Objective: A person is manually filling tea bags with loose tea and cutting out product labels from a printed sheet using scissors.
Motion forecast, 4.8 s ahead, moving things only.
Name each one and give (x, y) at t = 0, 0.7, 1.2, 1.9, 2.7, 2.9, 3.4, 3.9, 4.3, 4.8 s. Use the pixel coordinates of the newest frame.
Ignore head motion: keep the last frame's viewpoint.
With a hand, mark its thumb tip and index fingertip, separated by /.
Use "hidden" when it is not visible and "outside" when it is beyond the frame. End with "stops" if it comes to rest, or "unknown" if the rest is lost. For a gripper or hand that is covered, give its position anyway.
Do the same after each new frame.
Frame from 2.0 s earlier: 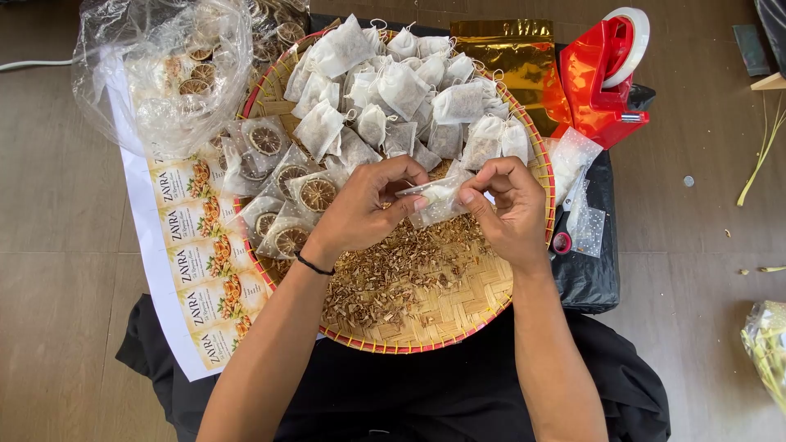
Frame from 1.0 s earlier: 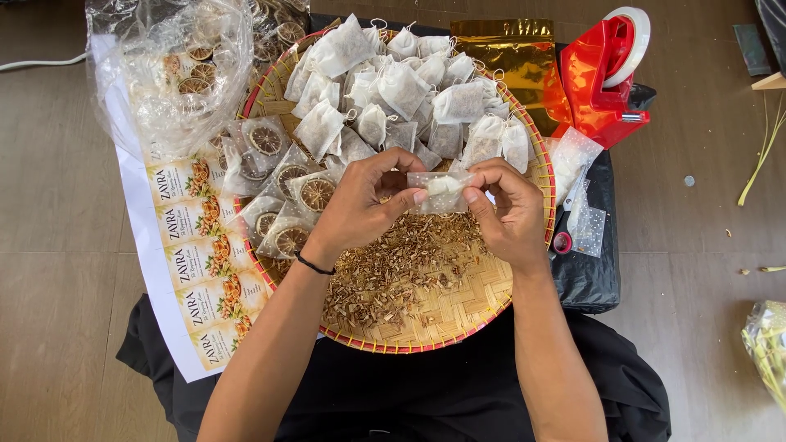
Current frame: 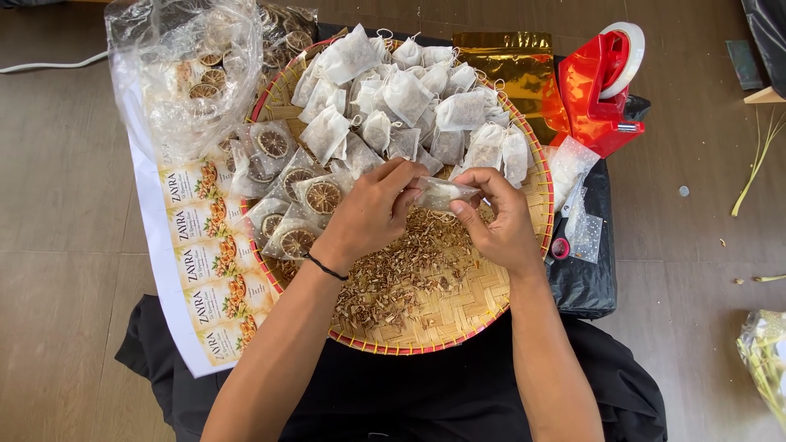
clear sachet filled with tea bag and citrus slice: (442, 194) (419, 207) (324, 225) (316, 258) stops
left hand: (411, 189)/(428, 181) (420, 207)/(434, 176) (207, 162)/(217, 144) (246, 183)/(259, 152) (262, 158)/(252, 138) (253, 153)/(242, 125) (253, 162)/(219, 119) (274, 171)/(242, 124) (271, 212)/(262, 146) (295, 234)/(273, 154)
right hand: (450, 202)/(457, 186) (433, 202)/(441, 192) (347, 228)/(361, 223) (422, 174)/(422, 167) (408, 183)/(416, 157) stops

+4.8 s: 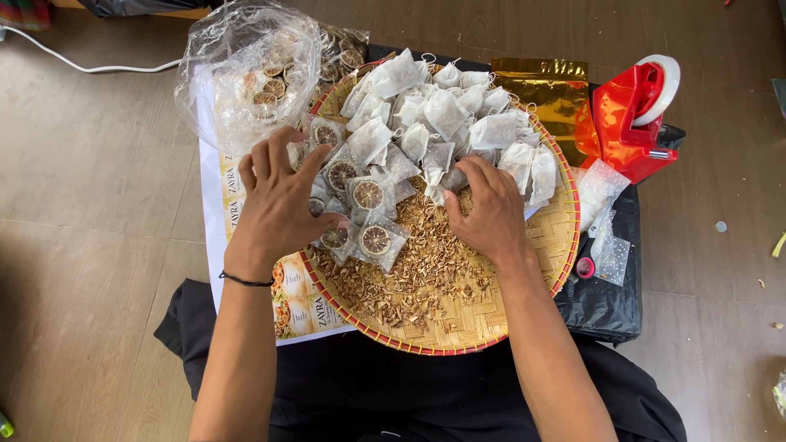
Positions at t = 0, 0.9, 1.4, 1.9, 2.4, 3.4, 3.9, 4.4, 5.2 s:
clear dotted plastic sachet: hidden hidden hidden hidden hidden (594, 188) (529, 135) (493, 141) (471, 198)
left hand: (340, 226)/(328, 152) (392, 252)/(392, 192) (389, 260)/(387, 205) (429, 145)/(446, 129) (446, 160)/(451, 132) (451, 162)/(455, 134) (456, 156)/(459, 124) (464, 146)/(462, 118) (466, 169)/(474, 171)
right hand: (449, 191)/(456, 167) (446, 194)/(452, 168) (446, 196)/(453, 169) (458, 188)/(456, 167) (560, 170)/(561, 152) (616, 183)/(618, 173) (573, 173)/(581, 147) (510, 170)/(526, 133) (493, 170)/(490, 167)

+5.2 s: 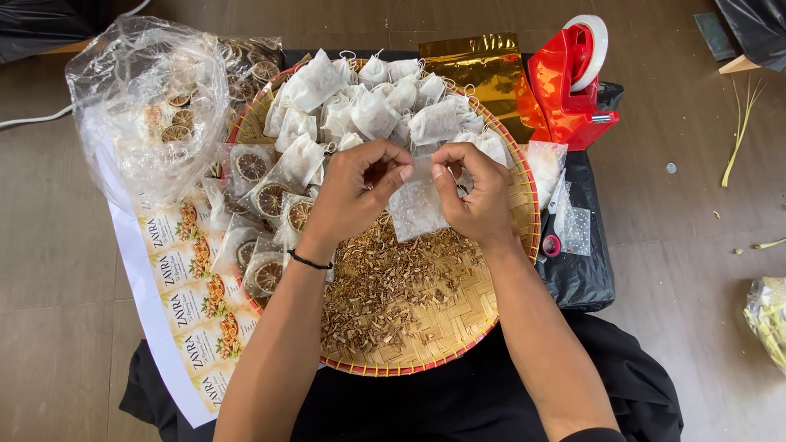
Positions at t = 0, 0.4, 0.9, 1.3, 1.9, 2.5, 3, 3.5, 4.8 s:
clear dotted plastic sachet: (418, 199) (415, 191) (410, 195) (411, 199) (412, 192) (403, 187) (402, 181) (396, 184) (403, 189)
left hand: (406, 170)/(414, 171) (394, 161)/(400, 157) (390, 160)/(393, 154) (383, 166)/(391, 158) (402, 165)/(406, 168) (392, 155)/(395, 181) (398, 163)/(401, 185) (395, 202)/(410, 146) (406, 218)/(425, 171)
right hand: (435, 164)/(431, 161) (440, 161)/(436, 160) (440, 168)/(435, 158) (439, 167)/(436, 158) (443, 161)/(443, 152) (420, 171)/(402, 162) (411, 176)/(412, 175) (412, 179)/(410, 190) (417, 206)/(410, 205)

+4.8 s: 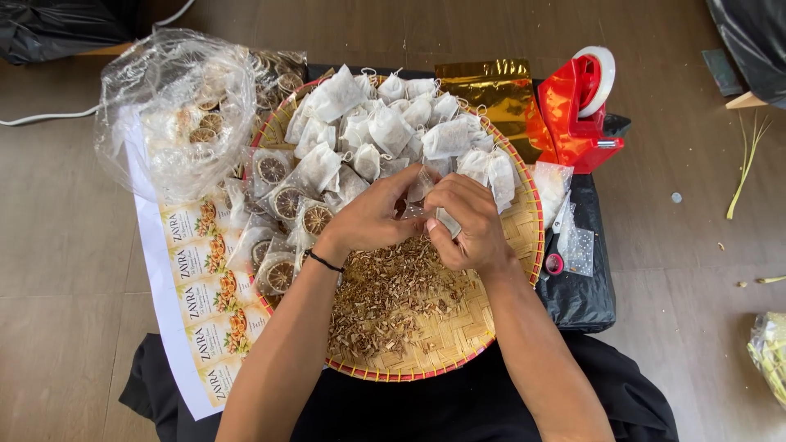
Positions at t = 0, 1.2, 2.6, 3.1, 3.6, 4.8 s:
clear dotted plastic sachet: (418, 196) (412, 289) (386, 309) (386, 292) (418, 229) (404, 225)
left hand: (419, 224)/(439, 181) (407, 307)/(434, 258) (409, 322)/(413, 281) (414, 307)/(416, 264) (437, 249)/(437, 219) (424, 239)/(434, 199)

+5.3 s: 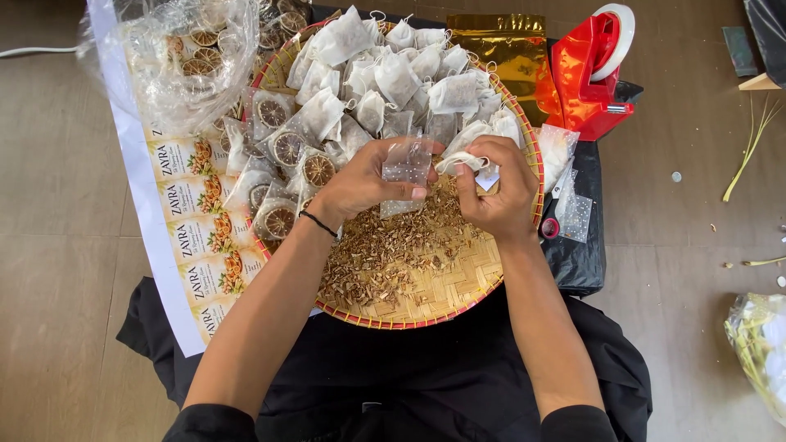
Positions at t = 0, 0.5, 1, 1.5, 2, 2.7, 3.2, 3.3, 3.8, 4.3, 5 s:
clear dotted plastic sachet: (405, 176) (407, 181) (408, 191) (409, 189) (408, 188) (405, 188) (405, 188) (406, 187) (416, 162) (417, 165) (416, 170)
white tea bag: (459, 162) (453, 157) (431, 172) (416, 182) (411, 183) (405, 192) (404, 197) (405, 196) (417, 175) (412, 171) (403, 183)
left hand: (420, 196)/(437, 153) (423, 207)/(442, 166) (427, 213)/(446, 169) (424, 212)/(438, 178) (427, 207)/(442, 171) (428, 207)/(442, 171) (427, 204)/(440, 171) (428, 203)/(441, 169) (429, 189)/(428, 139) (415, 175)/(433, 139) (200, 75)/(205, 59)
right hand: (463, 162)/(468, 152) (468, 162)/(490, 162) (440, 174)/(456, 173) (429, 184)/(422, 172) (434, 191)/(422, 167) (428, 198)/(421, 169) (417, 211)/(415, 184) (415, 205)/(415, 183) (425, 180)/(426, 178) (430, 173)/(430, 176) (432, 183)/(426, 173)

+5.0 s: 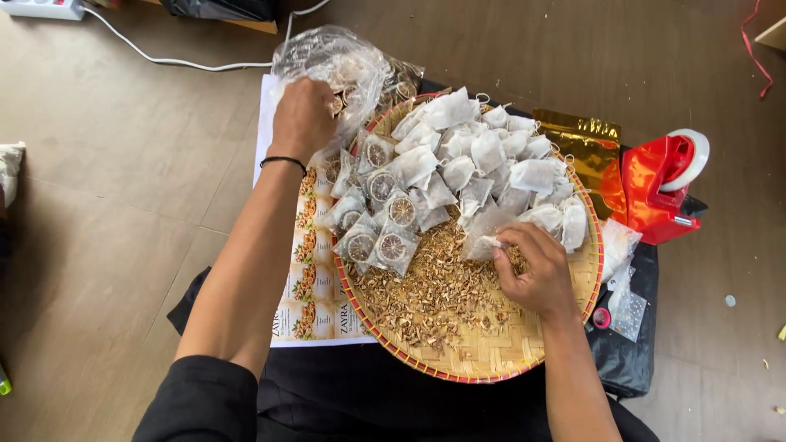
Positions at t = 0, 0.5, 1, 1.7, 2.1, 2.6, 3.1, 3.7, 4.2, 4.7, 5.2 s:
dried citrus slice: hidden hidden (333, 91) (514, 203) (510, 225) (503, 228) stops
left hand: (321, 118)/(329, 107) (321, 122)/(330, 102) (324, 98)/(332, 94) (501, 204)/(504, 199) (498, 221)/(505, 220) (499, 219)/(493, 225) (494, 220)/(486, 226) (489, 225)/(481, 228) (496, 223)/(486, 229) (497, 224)/(486, 230) (488, 227)/(490, 228)

